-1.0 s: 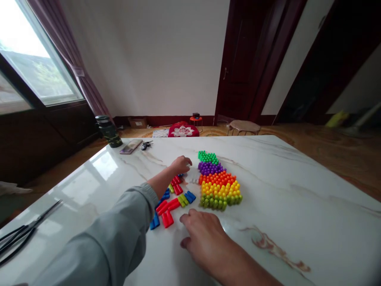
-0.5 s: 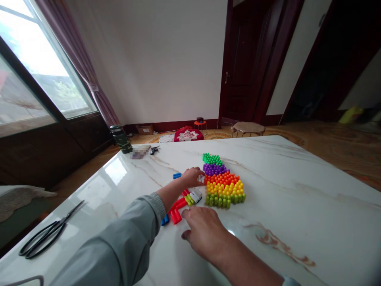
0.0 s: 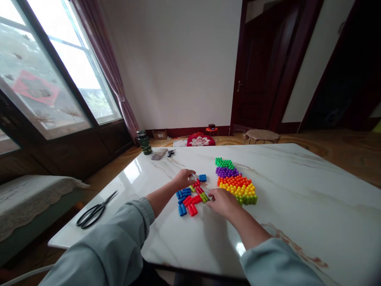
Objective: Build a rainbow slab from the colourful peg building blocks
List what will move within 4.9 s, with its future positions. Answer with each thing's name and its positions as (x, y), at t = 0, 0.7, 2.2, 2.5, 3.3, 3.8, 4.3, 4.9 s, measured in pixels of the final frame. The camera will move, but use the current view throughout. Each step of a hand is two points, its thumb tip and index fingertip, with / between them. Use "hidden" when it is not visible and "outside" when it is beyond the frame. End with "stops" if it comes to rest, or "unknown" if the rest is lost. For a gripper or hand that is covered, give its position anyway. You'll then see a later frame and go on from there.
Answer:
red peg block: (196, 184) hidden hidden (198, 175) (203, 184) (213, 180) (235, 181) (252, 204)
left hand: (193, 182)/(196, 175) (186, 186)/(189, 178) (199, 180)/(205, 174) (196, 176)/(198, 176) (201, 188)/(205, 187) (214, 180)/(212, 178) (217, 189)/(217, 183) (189, 184)/(191, 182)
right hand: (209, 202)/(208, 200) (205, 198)/(204, 195) (206, 200)/(206, 199) (209, 198)/(209, 198) (209, 194)/(208, 193) (214, 178)/(214, 176) (240, 182)/(238, 179) (259, 204)/(256, 201)

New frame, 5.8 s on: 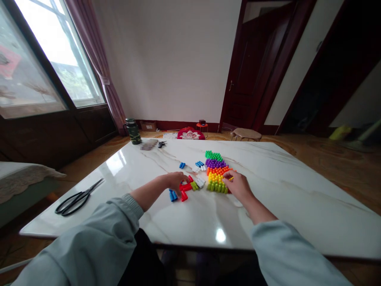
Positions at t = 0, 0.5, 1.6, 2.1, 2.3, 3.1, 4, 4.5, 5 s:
bunch of red peg blocks: (183, 195) (183, 188) (187, 177) (191, 176) (192, 176) (190, 179) (208, 166) (251, 198) (241, 193)
left hand: (179, 197)/(189, 183) (183, 195)/(186, 185) (187, 176)/(191, 173) (196, 178)/(193, 174) (198, 177)/(195, 173) (186, 180)/(193, 178) (201, 175)/(212, 161) (205, 211)/(213, 208) (199, 188)/(198, 177)
right hand: (224, 180)/(222, 178) (182, 198)/(184, 186) (192, 177)/(191, 175) (194, 178)/(194, 177) (197, 176)/(196, 176) (194, 174)/(191, 174) (204, 170)/(204, 167) (249, 197)/(248, 197) (240, 194)/(241, 189)

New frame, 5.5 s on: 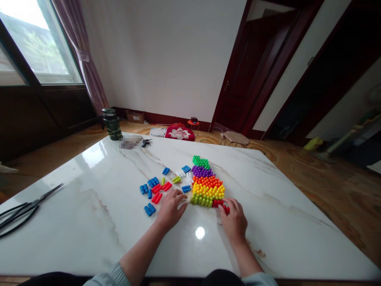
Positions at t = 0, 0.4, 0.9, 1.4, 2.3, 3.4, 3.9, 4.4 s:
red peg block: (217, 203) (217, 203) (203, 212) (196, 204) stops
bunch of red peg blocks: (226, 208) (227, 208) (212, 216) (205, 208) stops
left hand: (186, 203)/(187, 200) (186, 206)/(189, 202) (187, 206)/(188, 203) (187, 207)/(189, 203) (190, 208)/(189, 204) (181, 232)/(179, 207) stops
right hand: (222, 204)/(222, 200) (224, 204)/(224, 201) (209, 214)/(209, 211) (202, 207)/(202, 202) (205, 207)/(211, 213) (182, 218)/(181, 222) (168, 184)/(163, 184) (166, 190)/(164, 188)

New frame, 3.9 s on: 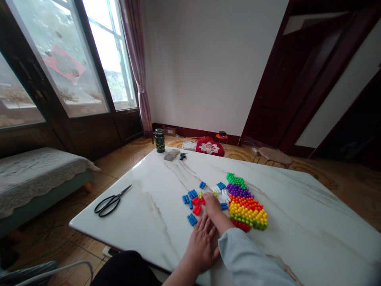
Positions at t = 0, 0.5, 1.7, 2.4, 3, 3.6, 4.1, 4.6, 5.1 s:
small red peg block: (202, 201) (205, 204) (254, 232) stops
red peg block cluster: (197, 210) (197, 210) (197, 210) (197, 210) (198, 210) (201, 209) (221, 225) (202, 216) (202, 215)
left hand: (221, 249)/(220, 223) (222, 249)/(219, 224) (221, 247)/(220, 225) (222, 250)/(220, 224) (224, 250)/(218, 225) (216, 247)/(218, 232) (220, 247)/(219, 224) (213, 246)/(216, 232) (213, 246)/(215, 230)
right hand: (207, 199)/(202, 198) (205, 205)/(203, 202) (259, 233)/(256, 228) (225, 213)/(218, 208) (197, 214)/(195, 206) (200, 213)/(200, 206) (222, 225)/(219, 222) (204, 217)/(199, 212) (203, 218)/(200, 214)

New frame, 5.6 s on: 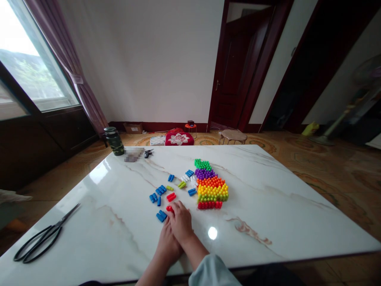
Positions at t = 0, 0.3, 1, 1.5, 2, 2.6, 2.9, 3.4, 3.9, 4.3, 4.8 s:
red peg block cluster: (170, 208) (170, 209) (188, 205) (230, 202) (226, 202) (221, 203) stops
red peg block: (171, 197) (171, 197) (171, 197) (171, 197) (171, 197) (171, 197) (170, 198) (196, 195) (233, 200) (232, 200) (229, 203)
left hand: (185, 232)/(186, 216) (184, 232)/(186, 216) (190, 230)/(188, 210) stops
right hand: (171, 210)/(167, 208) (172, 211)/(168, 208) (188, 204)/(188, 200) (232, 203)/(230, 197) (226, 204)/(226, 198) (189, 203)/(183, 198) (172, 201)/(165, 196) (200, 190)/(197, 192) (234, 202)/(232, 196) (233, 202)/(231, 195) (230, 206)/(228, 199)

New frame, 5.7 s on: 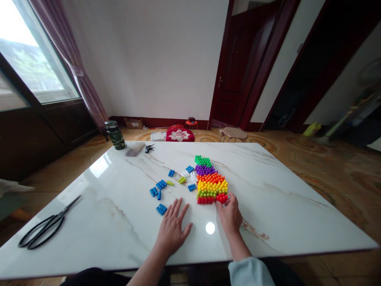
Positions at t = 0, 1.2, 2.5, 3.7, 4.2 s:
blue peg block: (161, 209) (158, 202) (202, 202) hidden hidden
right hand: (220, 200)/(229, 193) (164, 201)/(162, 196) (201, 210)/(198, 208) (191, 194)/(186, 192) (189, 184)/(187, 187)

